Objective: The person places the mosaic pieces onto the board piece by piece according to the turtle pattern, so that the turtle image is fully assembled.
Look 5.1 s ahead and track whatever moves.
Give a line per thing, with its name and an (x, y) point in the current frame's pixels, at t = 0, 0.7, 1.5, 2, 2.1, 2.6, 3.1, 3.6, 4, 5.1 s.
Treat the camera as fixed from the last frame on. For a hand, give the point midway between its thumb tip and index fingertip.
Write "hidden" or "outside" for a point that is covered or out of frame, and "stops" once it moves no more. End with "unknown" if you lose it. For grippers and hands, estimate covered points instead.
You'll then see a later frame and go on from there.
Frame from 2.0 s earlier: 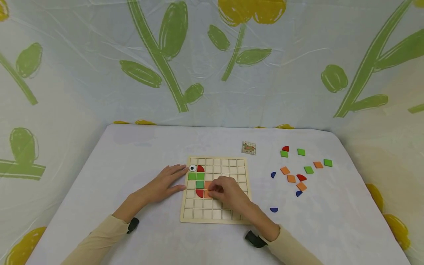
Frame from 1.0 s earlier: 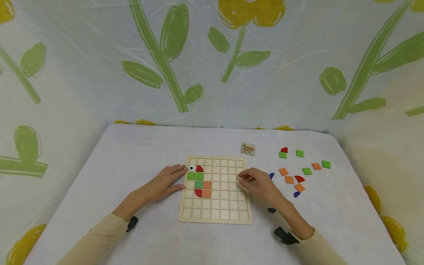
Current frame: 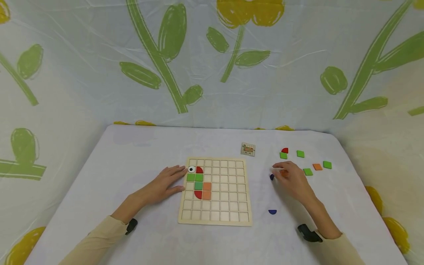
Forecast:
orange square tile: hidden (284, 173) (285, 174) (279, 172) (276, 172) (260, 172) (242, 176) (224, 180) (216, 183) (214, 186)
right hand: (275, 171) (284, 174) (286, 176) (280, 172) (277, 172) (261, 173) (244, 176) (226, 180) (217, 183) (215, 187)

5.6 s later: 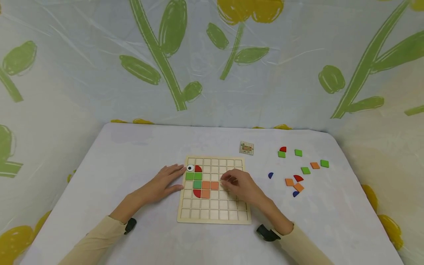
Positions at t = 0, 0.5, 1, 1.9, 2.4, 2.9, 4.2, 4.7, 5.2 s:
green square tile: (282, 155) (282, 155) (282, 155) (282, 155) (281, 154) (282, 155) (258, 165) (246, 170) (231, 176)
right hand: (222, 183) (240, 175) (259, 165) (279, 153) (282, 154) (283, 155) (261, 165) (249, 170) (233, 176)

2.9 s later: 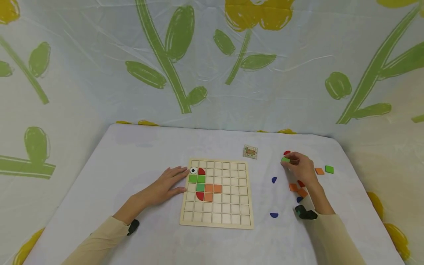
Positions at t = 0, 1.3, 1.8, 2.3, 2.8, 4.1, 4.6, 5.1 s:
green square tile: (286, 160) (262, 170) (249, 175) (235, 181) (221, 190) (217, 198) stops
right hand: (287, 160) (265, 170) (252, 175) (237, 181) (223, 191) (223, 194) (244, 186) (271, 180)

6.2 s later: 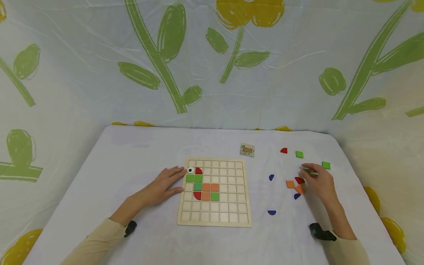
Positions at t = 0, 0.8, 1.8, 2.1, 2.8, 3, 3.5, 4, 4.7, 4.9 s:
green square tile: (307, 172) (306, 173) (285, 170) (274, 170) (249, 173) (242, 175) (229, 182) (224, 186) stops
right hand: (305, 169) (308, 173) (289, 170) (277, 170) (252, 174) (245, 175) (231, 181) (225, 186) (225, 187) (228, 184)

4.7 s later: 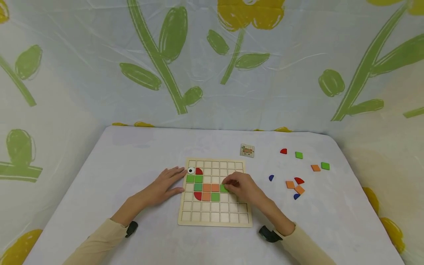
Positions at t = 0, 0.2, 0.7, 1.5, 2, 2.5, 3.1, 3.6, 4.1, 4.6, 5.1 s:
orange square tile: (290, 184) (290, 184) (290, 184) (290, 184) (290, 185) (290, 185) (288, 186) (278, 180) (260, 180) (242, 183) (228, 190)
right hand: (225, 187) (228, 185) (248, 179) (282, 177) (293, 182) (291, 187) (289, 188) (279, 181) (261, 181) (243, 184) (229, 191)

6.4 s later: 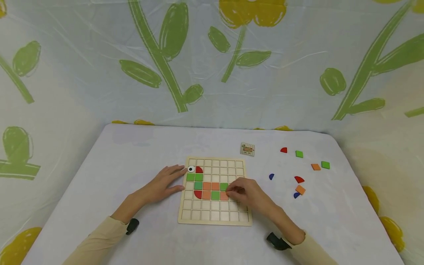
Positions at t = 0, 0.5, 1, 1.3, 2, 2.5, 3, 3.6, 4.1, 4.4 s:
orange square tile: (300, 190) (300, 190) (300, 190) (300, 190) (301, 190) (301, 189) (298, 188) (279, 178) (257, 178) (245, 180)
right hand: (228, 195) (246, 188) (270, 184) (284, 182) (303, 190) (305, 192) (301, 189) (280, 179) (259, 179) (247, 181)

